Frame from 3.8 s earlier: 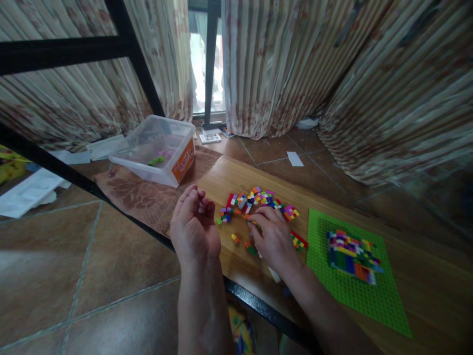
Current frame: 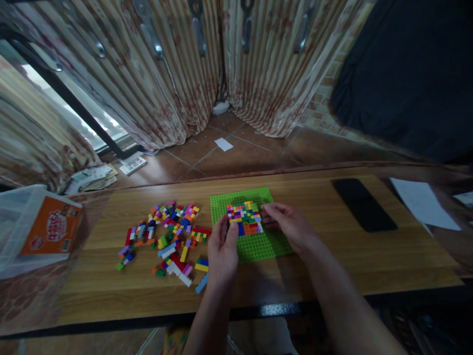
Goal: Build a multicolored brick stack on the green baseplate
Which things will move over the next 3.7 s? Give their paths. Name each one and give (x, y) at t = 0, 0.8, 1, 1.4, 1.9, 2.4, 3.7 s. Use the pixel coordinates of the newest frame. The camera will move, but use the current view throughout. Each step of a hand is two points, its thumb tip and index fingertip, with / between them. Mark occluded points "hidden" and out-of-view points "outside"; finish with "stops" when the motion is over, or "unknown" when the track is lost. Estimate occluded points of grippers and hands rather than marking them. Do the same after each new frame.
blue, yellow and green brick block: (202, 264) (202, 264) (202, 264) (202, 264) (201, 266) (207, 256) (220, 239)
left hand: (236, 221)/(231, 215) (216, 220)/(219, 215) (244, 237)/(253, 234) (346, 308)/(357, 294) (332, 301)/(334, 287) (307, 302)/(318, 300) (327, 297)/(337, 299)
right hand: (262, 208)/(260, 212) (276, 198)/(271, 201) (279, 197)/(275, 200) (214, 252)/(210, 253) (200, 271)/(199, 268) (205, 260)/(201, 260) (226, 240)/(221, 234)

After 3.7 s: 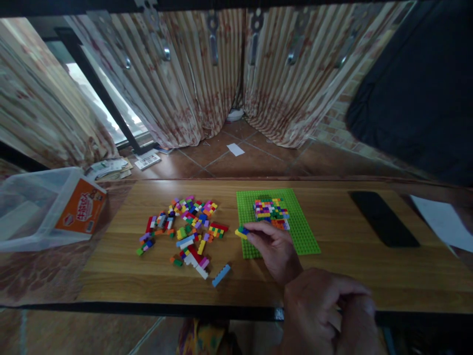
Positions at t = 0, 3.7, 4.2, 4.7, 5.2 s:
blue, yellow and green brick block: (242, 233) (229, 237) stops
long light blue brick: (221, 275) (217, 251) (220, 246) (224, 242) (224, 242)
white, red and pink brick cluster: (197, 262) (197, 262) (197, 262) (187, 253) (191, 255)
right hand: (248, 234)/(243, 228) (222, 247)/(220, 251) (203, 269)/(196, 272) (183, 267)/(182, 266) (176, 263)/(179, 264)

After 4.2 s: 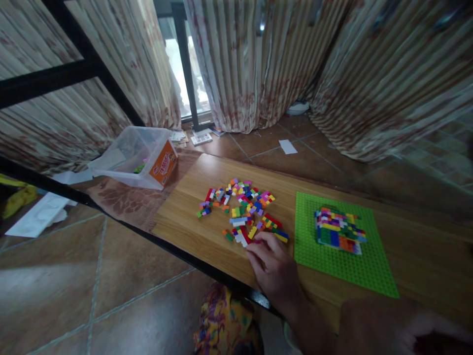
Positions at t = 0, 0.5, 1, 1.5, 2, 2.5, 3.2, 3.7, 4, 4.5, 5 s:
small orange and green brick piece: (228, 236) (228, 236) (225, 232) (294, 208) (339, 229) (404, 233) (385, 242) (358, 236) (353, 233) (353, 233) (358, 231)
right hand: (253, 250)/(246, 250) (240, 240)/(237, 239) (230, 234)/(232, 236) (299, 210)/(292, 211) (358, 226)/(351, 218) (412, 236)/(408, 228) (382, 245)/(377, 240) (367, 239)/(357, 233) (359, 235)/(355, 230) (360, 235)/(352, 231) (371, 234)/(361, 226)

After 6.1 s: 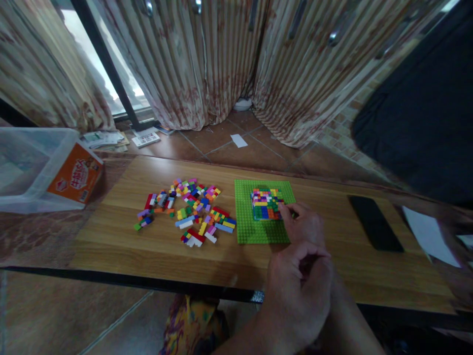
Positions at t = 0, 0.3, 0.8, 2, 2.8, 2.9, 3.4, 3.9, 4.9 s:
small orange and green brick piece: (278, 208) (280, 212) (285, 221) (276, 211) stops
left hand: (327, 260)/(340, 267) (318, 251)/(325, 252) (287, 224)/(285, 227) (311, 247)/(308, 246) (316, 252)/(314, 250) (317, 252)/(313, 249) (316, 254)/(313, 250) (314, 259)/(314, 254) unknown
right hand: (281, 205)/(281, 215) (289, 203)/(287, 214) (288, 219)/(287, 234) (278, 209)/(277, 214) (276, 209)/(276, 213) (280, 207)/(279, 214) (278, 202)/(281, 204) (278, 205)/(279, 208) (211, 230)/(207, 225)

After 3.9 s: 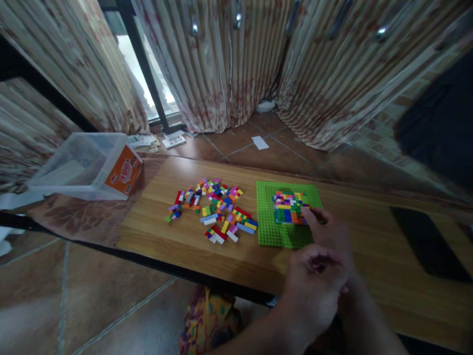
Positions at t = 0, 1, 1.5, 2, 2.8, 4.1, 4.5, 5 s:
small orange and purple brick piece: hidden hidden hidden hidden (285, 221) (325, 248) stops
right hand: (304, 210)/(305, 212) (235, 228)/(231, 222) (219, 222)/(221, 219) unknown

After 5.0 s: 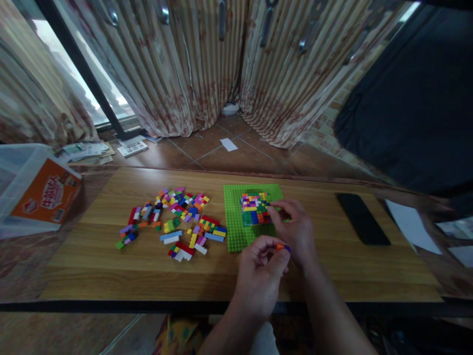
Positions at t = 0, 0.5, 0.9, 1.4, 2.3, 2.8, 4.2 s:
small orange and purple brick piece: (283, 248) (282, 247) (276, 242) (260, 227) (292, 212) (272, 213) (270, 207)
left hand: (292, 250)/(290, 252) (291, 251)/(289, 251) (284, 245)/(282, 245) (265, 229)/(258, 221) (276, 235)/(269, 228) (285, 241)/(278, 234) (288, 246)/(283, 240)
right hand: (272, 208)/(268, 206) (266, 207)/(271, 199) (264, 207)/(270, 198) (278, 218)/(271, 216) (286, 214)/(284, 210) (272, 215)/(273, 212) (272, 208)/(269, 211)

